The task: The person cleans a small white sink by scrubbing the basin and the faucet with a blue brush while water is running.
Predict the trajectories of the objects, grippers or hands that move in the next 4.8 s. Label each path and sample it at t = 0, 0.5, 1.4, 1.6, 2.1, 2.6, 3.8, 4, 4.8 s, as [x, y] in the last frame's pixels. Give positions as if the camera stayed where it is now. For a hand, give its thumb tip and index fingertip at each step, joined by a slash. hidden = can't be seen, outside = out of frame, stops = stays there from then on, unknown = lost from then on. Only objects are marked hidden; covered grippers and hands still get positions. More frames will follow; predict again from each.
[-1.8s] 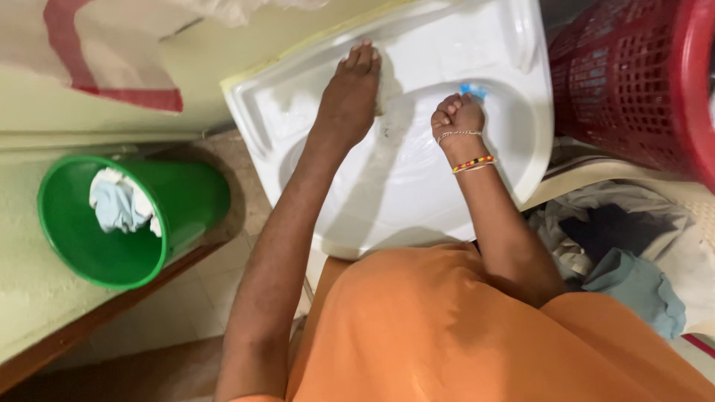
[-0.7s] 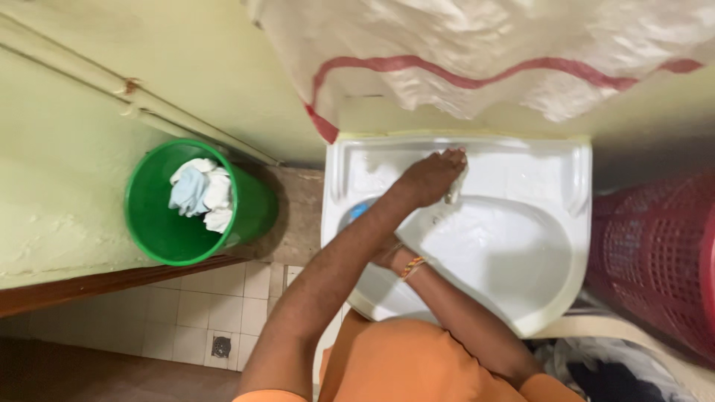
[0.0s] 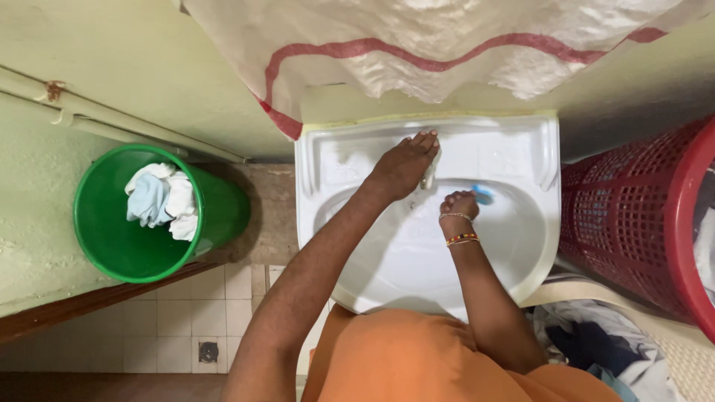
blue scrubbing brush: [480, 195] [467, 191] [516, 197] [470, 185] [408, 222] [347, 257] [385, 267] [392, 269] [369, 276]
right hand: [457, 182]/[453, 186] [445, 193]/[447, 197] [517, 199]/[520, 205] [478, 193]/[477, 199] [338, 255]/[342, 254] [365, 256]/[362, 255] [473, 257]/[480, 262] [410, 276]/[405, 275] [388, 282]/[401, 283]

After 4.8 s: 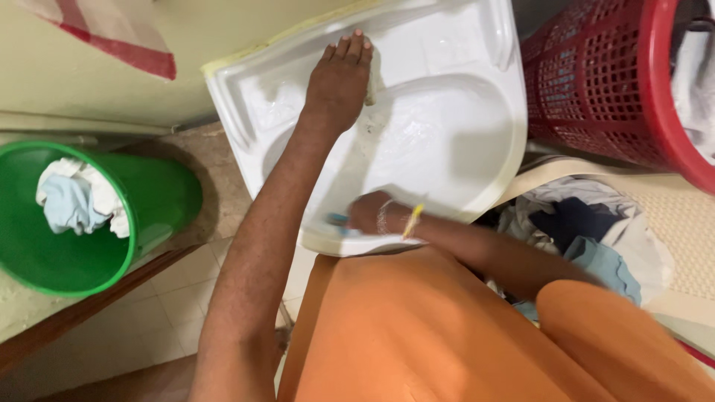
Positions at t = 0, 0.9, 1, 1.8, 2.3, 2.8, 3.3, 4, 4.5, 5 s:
blue scrubbing brush: [338, 221] [372, 132] [372, 139] [454, 108] [462, 88] [442, 88] [419, 88] [417, 105] stops
left hand: [350, 78]/[365, 40] [352, 81]/[363, 41] [352, 80]/[363, 40] [352, 78]/[364, 41] [352, 86]/[364, 47] [349, 85]/[362, 46] [351, 86]/[362, 45] [354, 93]/[366, 54] [363, 96]/[372, 55] [369, 92]/[378, 48]
right hand: [359, 222]/[373, 220] [395, 133]/[397, 136] [393, 138]/[395, 141] [451, 119]/[448, 128] [465, 95]/[466, 99] [447, 94]/[445, 99] [428, 95]/[426, 101] [409, 115]/[397, 113] [411, 113]/[397, 115] [418, 111]/[401, 115]

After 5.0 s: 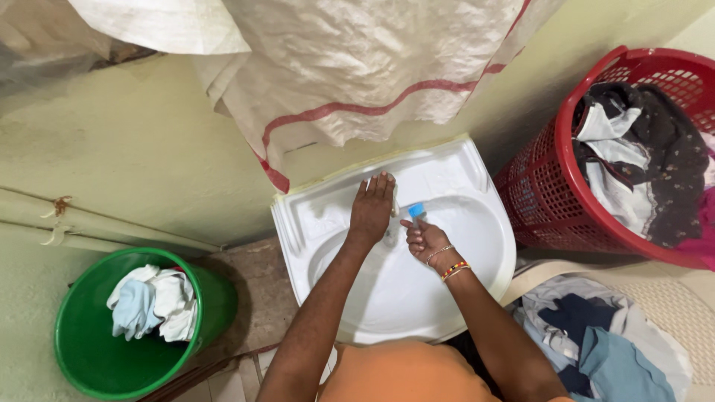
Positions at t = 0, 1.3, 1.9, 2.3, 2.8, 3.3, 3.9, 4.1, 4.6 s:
blue scrubbing brush: [417, 212] hidden [309, 264] [343, 246] [381, 226] [411, 214] [437, 202] [427, 208] [396, 212]
left hand: [383, 206]/[389, 177] [367, 206]/[378, 184] [367, 206]/[380, 183] [371, 205]/[381, 182] stops
right hand: [417, 219]/[404, 223] [351, 242]/[357, 245] [322, 265]/[327, 266] [367, 241]/[372, 240] [374, 235]/[380, 237] [416, 217]/[419, 224] [437, 206]/[439, 212] [424, 215]/[425, 222] [409, 219]/[413, 225]

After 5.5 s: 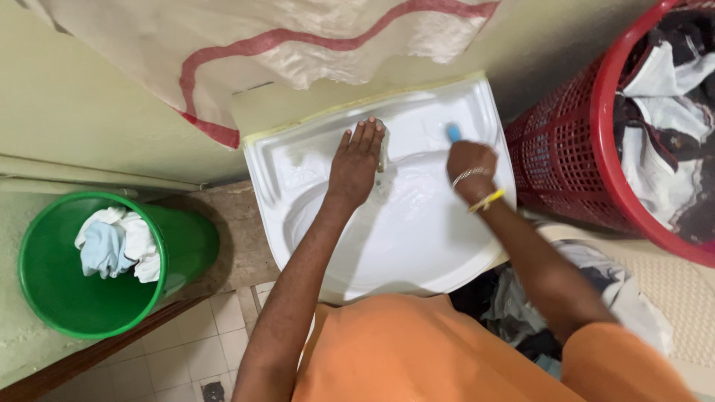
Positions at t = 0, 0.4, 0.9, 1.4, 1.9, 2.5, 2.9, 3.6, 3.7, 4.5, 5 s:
blue scrubbing brush: [454, 135] [463, 124] [454, 110] [464, 101] [408, 125] [390, 130] [393, 148] [376, 199] [369, 197] [377, 159] [356, 137]
left hand: [368, 159]/[378, 124] [370, 159]/[380, 125] [377, 165]/[380, 126] [369, 159]/[380, 123] [370, 160]/[377, 124] [368, 160]/[377, 127] [366, 160]/[377, 127] [389, 211]/[393, 223] [378, 209]/[384, 219] [367, 163]/[366, 174] [346, 161]/[347, 156]
right hand: [454, 155]/[456, 159] [469, 139]/[472, 144] [463, 118]/[465, 113] [484, 106]/[487, 111] [420, 140]/[421, 142] [397, 142]/[405, 149] [396, 154]/[407, 169] [391, 218]/[397, 218] [380, 225]/[385, 221] [399, 152]/[377, 130] [397, 158]/[376, 131]

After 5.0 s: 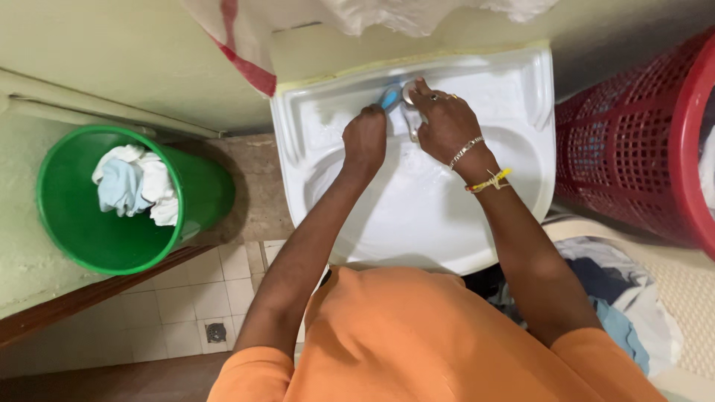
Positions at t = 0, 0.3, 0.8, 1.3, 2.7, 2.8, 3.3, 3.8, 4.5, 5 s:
blue scrubbing brush: [389, 100] [358, 93] [363, 100] [318, 136] [311, 117] [318, 146] [325, 127] [382, 127] [332, 143] [319, 115]
left hand: [374, 125]/[376, 121] [338, 114]/[341, 108] [343, 113]/[344, 114] [320, 159]/[322, 161] [313, 146]/[313, 147] [316, 161]/[318, 163] [320, 147]/[323, 148] [367, 143]/[369, 145] [323, 162]/[326, 163] [324, 142]/[329, 148]

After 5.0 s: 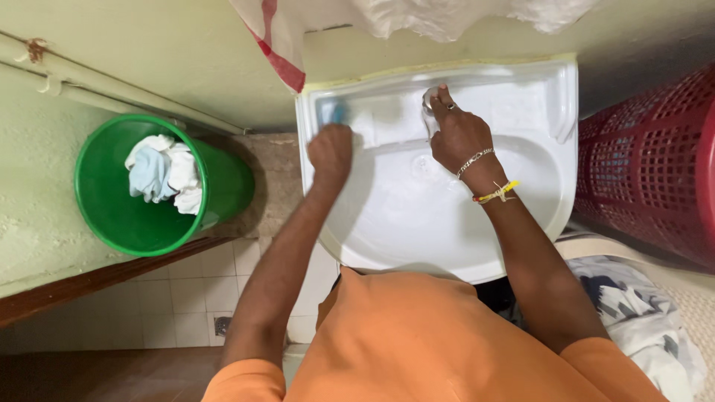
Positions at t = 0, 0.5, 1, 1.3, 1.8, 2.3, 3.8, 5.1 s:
blue scrubbing brush: [336, 115] [333, 128] [331, 113] [334, 151] [368, 141] [390, 157] [490, 150] [514, 158]
left hand: [339, 142]/[344, 148] [335, 148]/[337, 151] [335, 135]/[337, 137] [332, 171]/[333, 172] [362, 164]/[365, 168] [374, 173]/[377, 175] [419, 126]/[438, 96] [418, 132]/[437, 107]
right hand: [447, 135]/[438, 99] [445, 134]/[434, 100] [444, 135]/[436, 98] [448, 134]/[438, 96] [449, 148]/[436, 112] [445, 151]/[439, 120] [469, 163]/[468, 161] [489, 156]/[485, 161]

